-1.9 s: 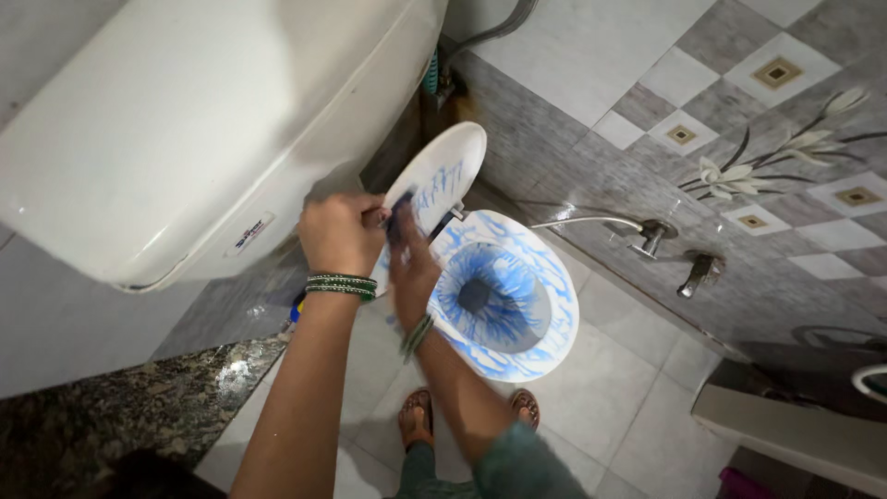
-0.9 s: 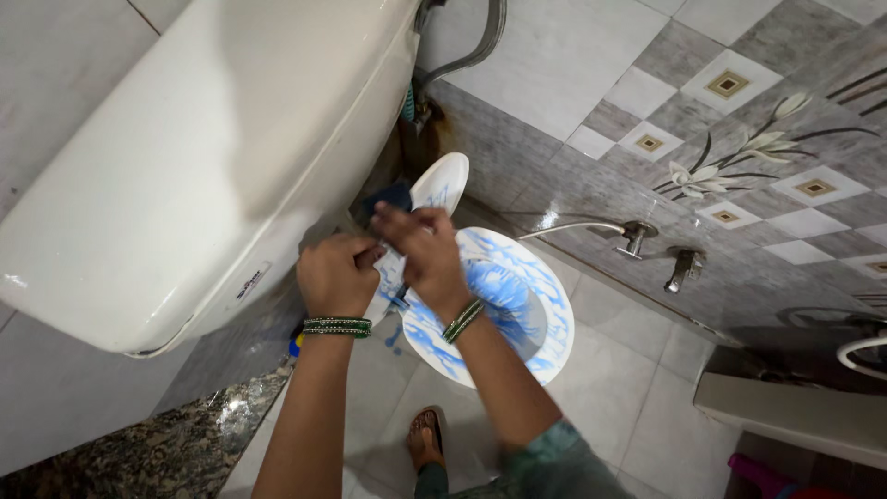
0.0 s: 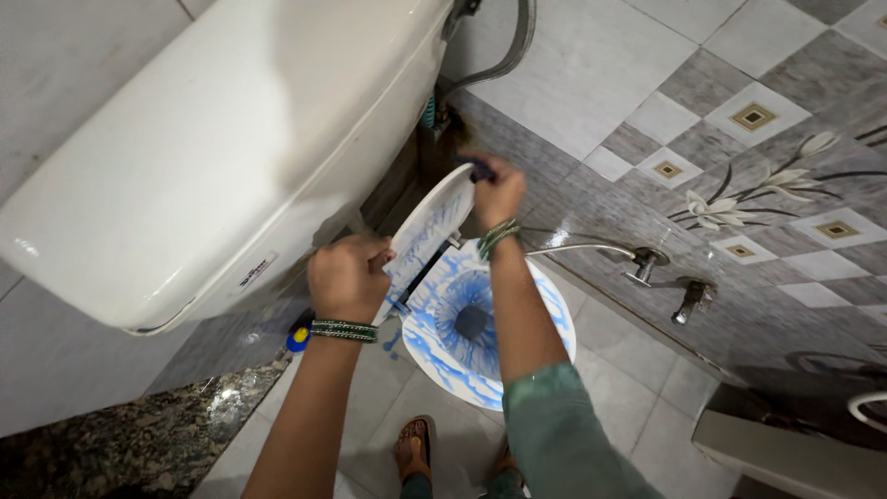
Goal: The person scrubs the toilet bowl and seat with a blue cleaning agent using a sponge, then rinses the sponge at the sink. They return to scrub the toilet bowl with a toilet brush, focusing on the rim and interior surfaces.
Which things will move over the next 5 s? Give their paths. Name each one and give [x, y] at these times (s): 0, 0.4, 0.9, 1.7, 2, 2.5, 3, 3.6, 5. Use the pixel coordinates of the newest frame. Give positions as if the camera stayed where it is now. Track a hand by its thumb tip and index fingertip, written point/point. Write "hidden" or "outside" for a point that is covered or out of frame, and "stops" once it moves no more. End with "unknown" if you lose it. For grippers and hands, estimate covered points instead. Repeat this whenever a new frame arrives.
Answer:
dark blue scrub sponge: [480, 171] [475, 172] [399, 235] [449, 196] [464, 185] [453, 230] [458, 218] [492, 182] [433, 258]
white toilet lid: [427, 231] [424, 229] [446, 224] [427, 199] [446, 213] [466, 213] [467, 207] [465, 220] [475, 219]
left hand: [379, 252]/[386, 244] [374, 243]/[384, 241] [349, 230]/[347, 209] [377, 222]/[372, 214] [395, 238]/[395, 234] [406, 235]/[407, 234] [405, 240]/[406, 237] [415, 239]/[413, 237] [418, 240]/[423, 236]
right hand: [477, 178]/[459, 150] [473, 189]/[458, 160] [397, 271]/[387, 253] [391, 254]/[394, 242] [456, 214]/[468, 189] [443, 241]/[448, 222] [461, 215]/[472, 195] [487, 203]/[506, 172] [418, 253]/[422, 247]

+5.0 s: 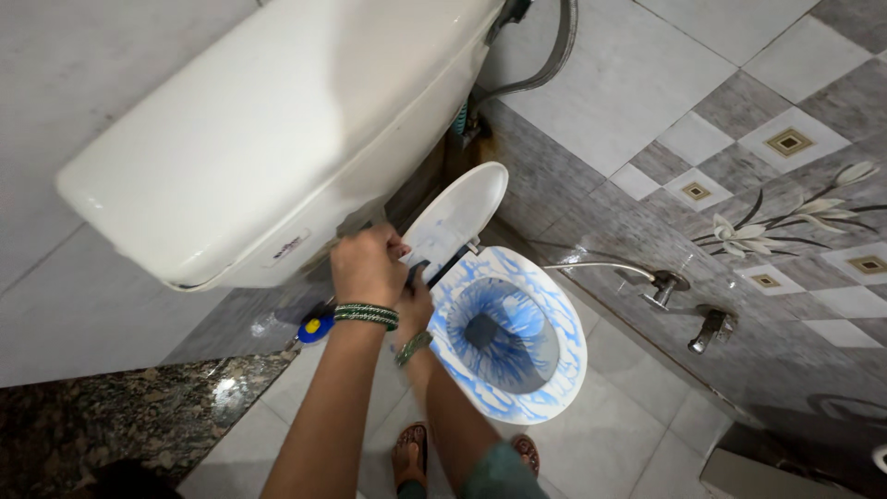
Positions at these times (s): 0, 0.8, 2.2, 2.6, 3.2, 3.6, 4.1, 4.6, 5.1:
dark blue scrub sponge: [416, 274] [450, 227] hidden [446, 255] [465, 214] [471, 214] [404, 287] [492, 366] [607, 471]
white toilet lid: [446, 227] [437, 251] [460, 232] [435, 222] [453, 202] [452, 209] [466, 227] [367, 340] [249, 309]
left hand: [395, 251]/[398, 247] [398, 257]/[392, 261] [397, 253]/[399, 255] [394, 260]/[392, 263] [398, 259]/[398, 262] [396, 265]/[394, 270] [395, 267]/[396, 269] [339, 312]/[339, 313] outside
right hand: [401, 271]/[404, 266] [449, 233]/[460, 206] [400, 324]/[400, 296] [439, 259]/[439, 261] [454, 242]/[475, 212] [474, 205]/[476, 203] [392, 312]/[414, 284] [363, 387]/[362, 364] [610, 486]/[610, 457]

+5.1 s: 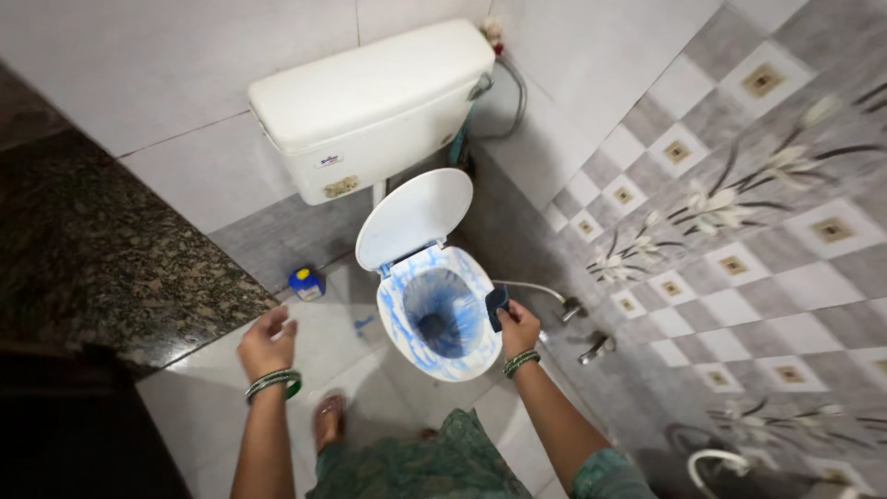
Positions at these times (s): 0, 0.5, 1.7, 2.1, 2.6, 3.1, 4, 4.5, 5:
dark blue scrub sponge: [496, 306] [517, 342] [394, 234] [393, 249] [395, 263] [398, 230] [426, 231] [389, 240] [421, 244]
left hand: [291, 323]/[281, 310] [305, 362]/[303, 358] [326, 326]/[308, 313] [328, 317]/[315, 307] [337, 309]/[324, 300] [339, 314]/[327, 305] [346, 313]/[335, 304] stops
right hand: [496, 312]/[499, 302] [517, 346]/[523, 331] [399, 249]/[392, 243] [404, 252]/[397, 248] [403, 263]/[390, 262] [406, 249]/[395, 247] [421, 244]/[423, 250] [402, 244]/[396, 241] [428, 255]/[426, 255]

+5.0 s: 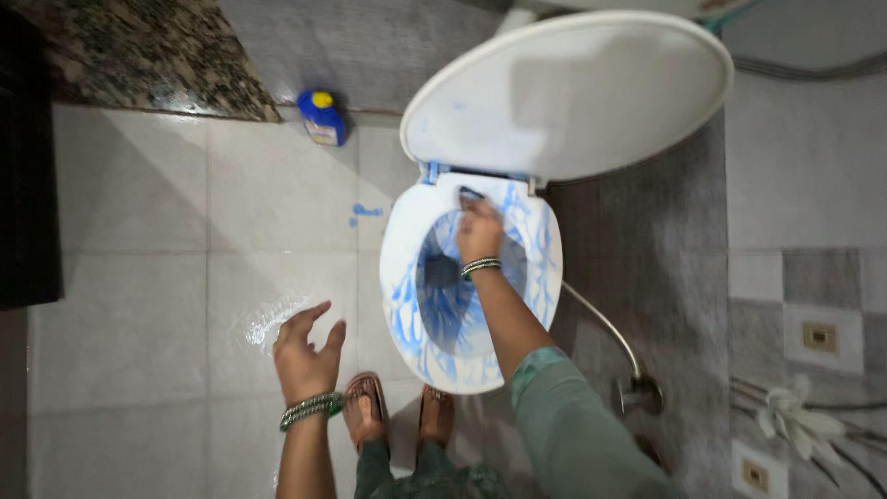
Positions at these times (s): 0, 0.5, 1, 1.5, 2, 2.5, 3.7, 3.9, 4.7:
dark blue scrub sponge: [471, 198] [511, 207] [502, 214] [504, 233] [538, 249] [502, 297] [434, 308] [408, 226] [407, 201]
left hand: [342, 325]/[329, 305] [354, 323]/[338, 300] [354, 322]/[337, 301] [357, 331]/[343, 308] [351, 337]/[336, 316] [357, 351]/[340, 328] [362, 371]/[349, 347] [353, 380]/[338, 355] [347, 376]/[333, 352]
right hand: [477, 219]/[474, 218] [496, 199]/[495, 195] [489, 223]/[491, 213] [518, 244]/[502, 234] [542, 267]/[528, 254] [509, 305]/[507, 299] [451, 326]/[433, 315] [422, 251]/[403, 241] [429, 219]/[408, 213]

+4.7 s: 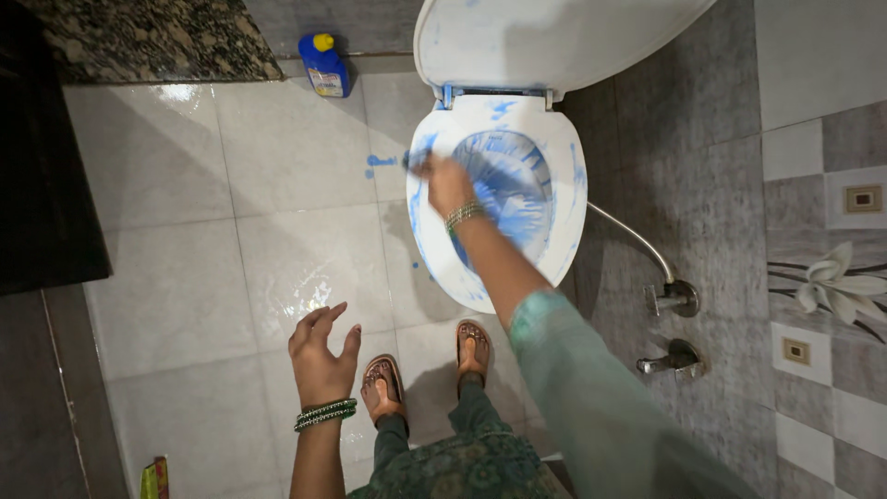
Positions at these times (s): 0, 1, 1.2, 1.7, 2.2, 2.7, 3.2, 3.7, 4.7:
dark blue scrub sponge: [416, 164] [468, 270] [556, 238] [564, 205] [547, 235] [577, 276] [742, 479] outside outside
left hand: [357, 331]/[342, 308] [365, 325]/[351, 301] [365, 327]/[351, 303] [384, 339]/[372, 315] [393, 341]/[379, 316] [399, 388]/[386, 357] outside/[469, 469] outside outside
right hand: [438, 180]/[417, 176] [485, 292]/[464, 277] [560, 258]/[550, 242] [570, 217]/[563, 208] [554, 256]/[540, 241] [584, 288]/[585, 272] outside/[769, 480] outside outside

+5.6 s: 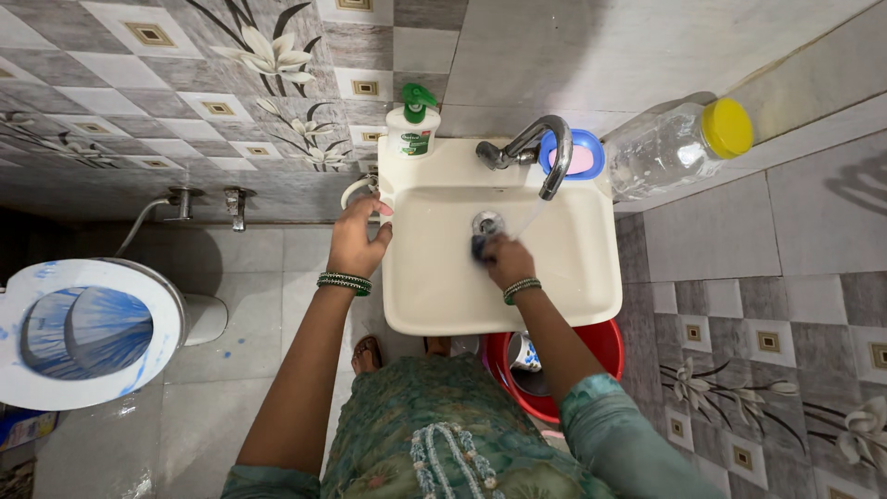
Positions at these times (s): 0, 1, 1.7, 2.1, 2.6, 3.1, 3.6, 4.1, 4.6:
dark blue scrub sponge: [482, 247] [500, 244] [491, 250] [489, 260] [471, 242] [481, 256] [481, 262] [473, 265] [472, 259]
chrome tap handle: [488, 152] [488, 152] [488, 152] [488, 152] [488, 152] [488, 152] [483, 153] [482, 163] [434, 158]
left hand: [386, 226]/[384, 211] [439, 215]/[440, 199] [417, 218]/[416, 200] [419, 217]/[418, 200] [428, 214]/[427, 198] [452, 210]/[452, 189] [473, 185]/[471, 144] [468, 165]/[473, 145] [454, 163]/[440, 147]
right hand: [490, 264]/[484, 257] [492, 250]/[499, 245] [500, 259]/[492, 239] [503, 266]/[513, 262] [487, 262]/[482, 242] [494, 276]/[484, 262] [494, 268]/[503, 267] [485, 284]/[478, 277] [479, 264]/[483, 254]

